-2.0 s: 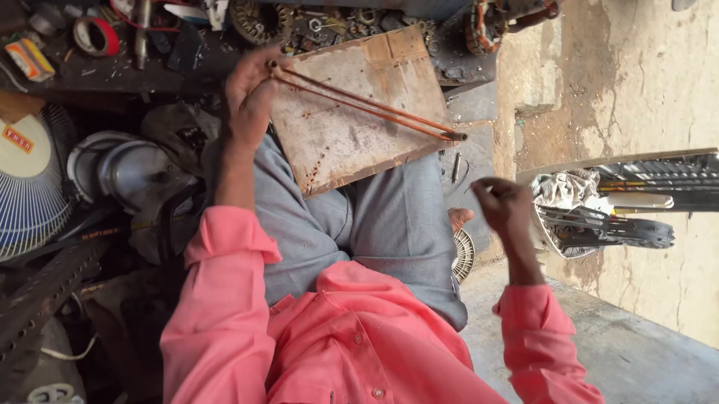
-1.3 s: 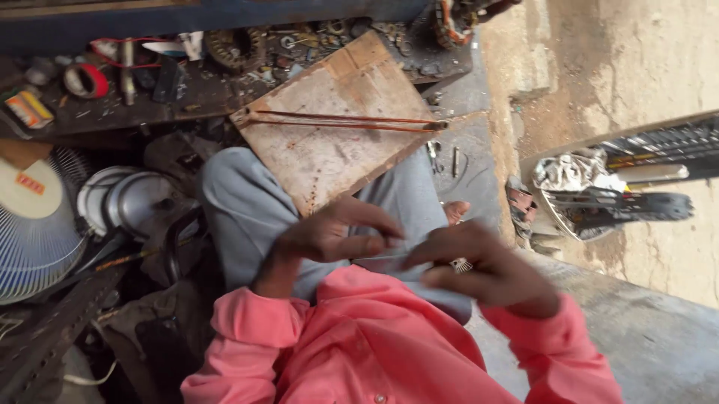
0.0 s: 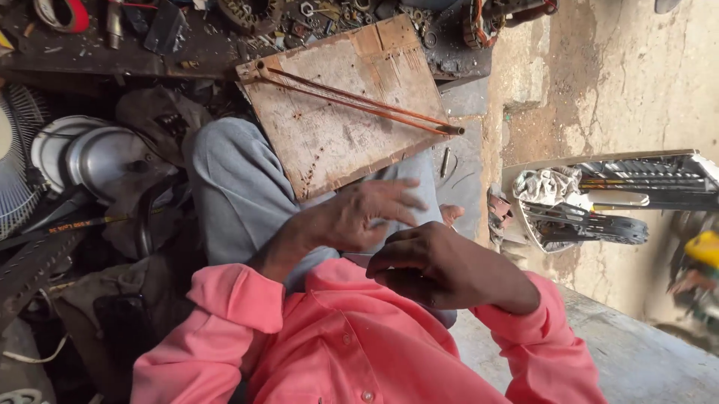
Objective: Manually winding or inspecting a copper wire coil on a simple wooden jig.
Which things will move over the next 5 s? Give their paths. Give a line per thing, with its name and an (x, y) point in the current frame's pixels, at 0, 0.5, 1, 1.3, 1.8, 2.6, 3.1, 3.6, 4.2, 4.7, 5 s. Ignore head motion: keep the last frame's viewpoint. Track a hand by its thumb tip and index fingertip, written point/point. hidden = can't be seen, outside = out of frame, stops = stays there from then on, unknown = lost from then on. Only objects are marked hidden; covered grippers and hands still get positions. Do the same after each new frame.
left hand: (382, 222)/(415, 213) (239, 52)/(240, 46) (390, 225)/(402, 209) (246, 52)/(245, 54) (391, 205)/(406, 195) (346, 143)/(342, 146) (250, 54)/(247, 53) (322, 210)/(320, 198) (349, 155)/(343, 157) (251, 57)/(249, 53) (340, 156)/(341, 146)
right hand: (394, 279)/(379, 272) (470, 81)/(470, 83) (420, 269)/(409, 253) (497, 101)/(491, 100) (401, 277)/(389, 265) (415, 230)/(411, 219) (475, 97)/(479, 96) (472, 243)/(457, 234) (421, 228)/(414, 218) (457, 80)/(460, 85) (409, 233)/(406, 226)

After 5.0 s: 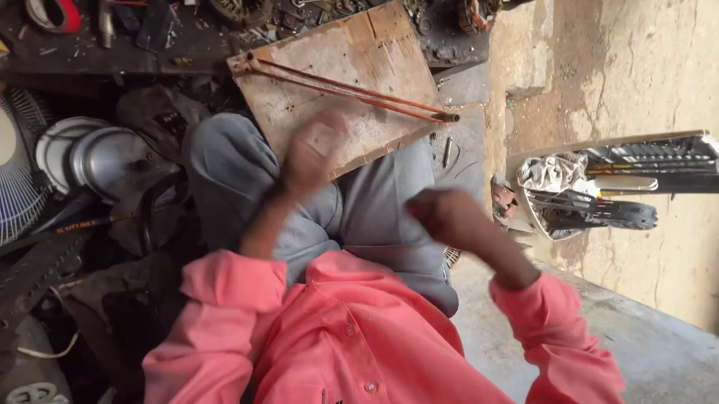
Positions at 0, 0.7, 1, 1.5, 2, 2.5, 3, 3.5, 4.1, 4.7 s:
thin copper wire with coiled loops: (348, 91) (355, 93) (352, 94) (348, 87) (351, 94) (368, 95) (346, 91) stops
left hand: (341, 143)/(341, 132) (269, 87)/(267, 85) (251, 121)/(247, 122) (324, 119)/(320, 110) (233, 44)/(229, 40) (279, 152)/(281, 154) (228, 72)/(227, 63) (226, 35)/(224, 36) (298, 179)/(298, 172) (344, 132)/(339, 123)
right hand: (413, 220)/(409, 213) (436, 199)/(432, 194) (500, 164)/(489, 165) (413, 238)/(404, 229) (473, 84)/(478, 88) (481, 204)/(464, 207) (453, 182)/(453, 180) (470, 81)/(462, 85) (460, 210)/(451, 211) (433, 207)/(431, 194)

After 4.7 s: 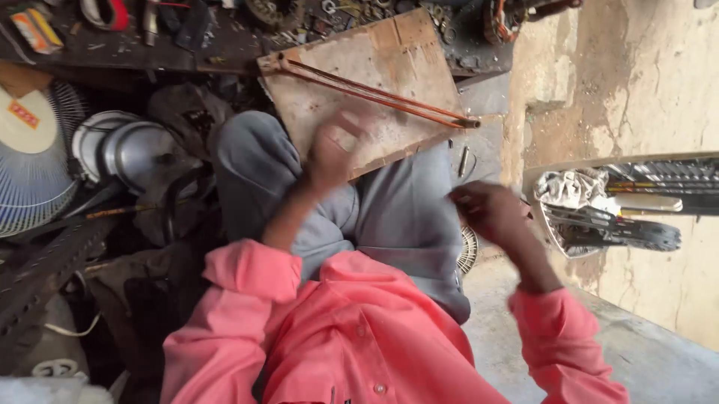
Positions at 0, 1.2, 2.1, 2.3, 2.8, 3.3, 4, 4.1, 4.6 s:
left hand: (368, 132)/(365, 123) (403, 217)/(424, 204) (380, 222)/(392, 210) (273, 75)/(270, 74) (333, 104)/(332, 86) (270, 55)/(265, 49) (266, 87)/(262, 85) (264, 56)/(260, 50) (329, 64)/(309, 30)
right hand: (452, 211)/(451, 198) (422, 283)/(405, 266) (450, 241)/(438, 234) (504, 109)/(496, 112) (435, 218)/(430, 210) (475, 68)/(474, 75) (488, 116)/(477, 119) (482, 60)/(479, 64) (510, 82)/(510, 85)

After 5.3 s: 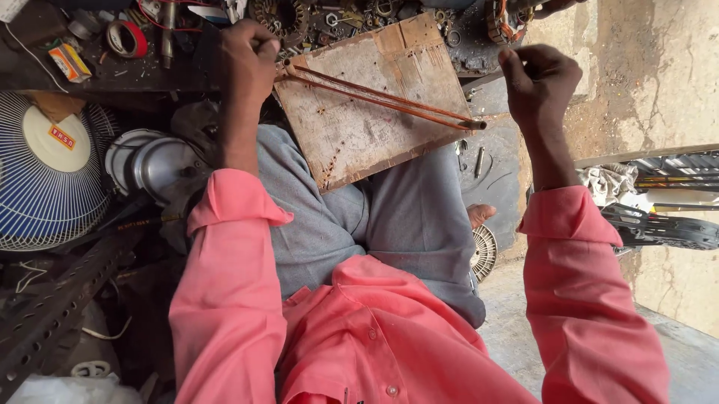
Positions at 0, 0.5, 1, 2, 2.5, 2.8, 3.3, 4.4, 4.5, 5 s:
left hand: (274, 40)/(272, 39) (273, 21)/(273, 14) (275, 62)/(275, 61) (287, 68)/(286, 55) (295, 89)/(295, 82) (275, 73)/(273, 69) (279, 68)/(276, 64) (280, 111)/(261, 80) (282, 111)/(261, 81) (379, 169)/(380, 137)
right hand: (506, 54)/(508, 54) (448, 241)/(437, 239) (470, 65)/(469, 68) (456, 81)/(449, 89) (451, 74)/(448, 81) (432, 52)/(433, 53) (473, 115)/(476, 120) (488, 142)/(488, 141) (491, 129)/(493, 128) (441, 270)/(432, 257)

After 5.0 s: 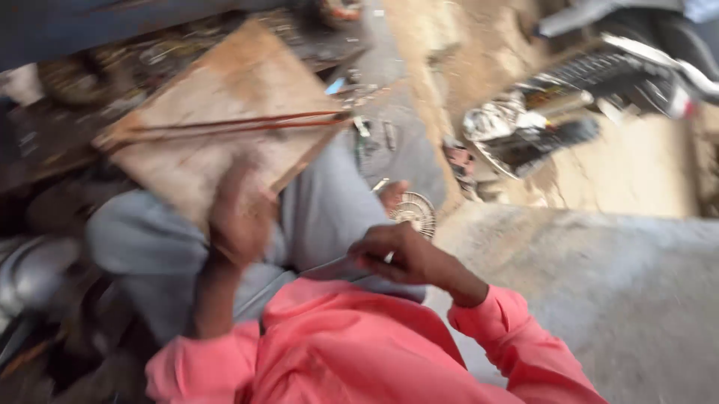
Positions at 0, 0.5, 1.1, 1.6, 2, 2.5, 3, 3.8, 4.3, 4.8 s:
thin copper wire with coiled loops: (230, 126) (236, 128) (241, 125) (236, 125) (232, 124) (234, 127) (234, 125) (240, 126) (249, 135) (212, 128)
left hand: (264, 190)/(247, 159) (98, 139)/(99, 137) (234, 164)/(230, 161) (86, 118)/(84, 117) (239, 182)/(230, 166) (82, 122)/(81, 123) (192, 158)/(191, 157) (95, 131)/(90, 127) (284, 245)/(294, 226) (72, 135)/(68, 130)
right hand: (365, 262)/(351, 253) (361, 105)/(362, 105) (358, 225)/(349, 217) (337, 66)/(338, 65) (348, 212)/(337, 205) (329, 64)/(330, 64) (341, 207)/(330, 198) (376, 112)/(382, 110) (332, 261)/(321, 251) (321, 75)/(321, 74)

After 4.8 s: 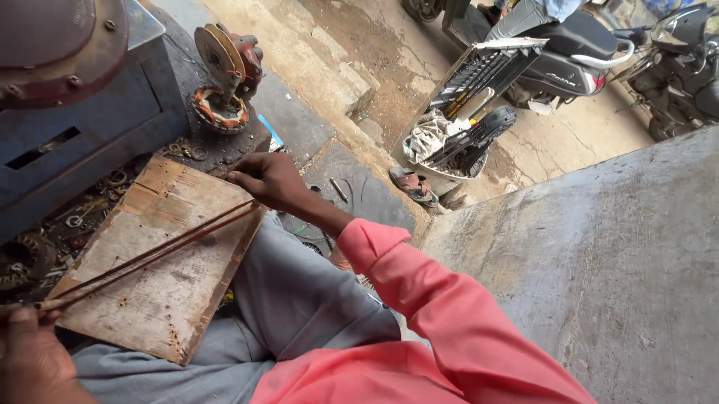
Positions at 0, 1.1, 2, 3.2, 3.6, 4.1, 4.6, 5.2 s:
thin copper wire with coiled loops: (152, 256) (146, 258) (171, 237) (173, 237) (145, 257) (171, 243) (159, 247) (142, 258)
left hand: (25, 314)/(19, 311) (222, 340)/(224, 331) (32, 289)/(25, 292) (110, 294)/(104, 291) (68, 332)/(72, 327) (79, 285)/(71, 286) (40, 308)/(40, 309) (220, 328)/(227, 307)
right hand: (228, 176)/(230, 174) (300, 306)/(295, 307) (274, 165)/(278, 163) (306, 255)/(297, 252) (250, 222)/(252, 221) (299, 230)/(289, 226) (247, 188)/(248, 186) (271, 337)/(258, 336)

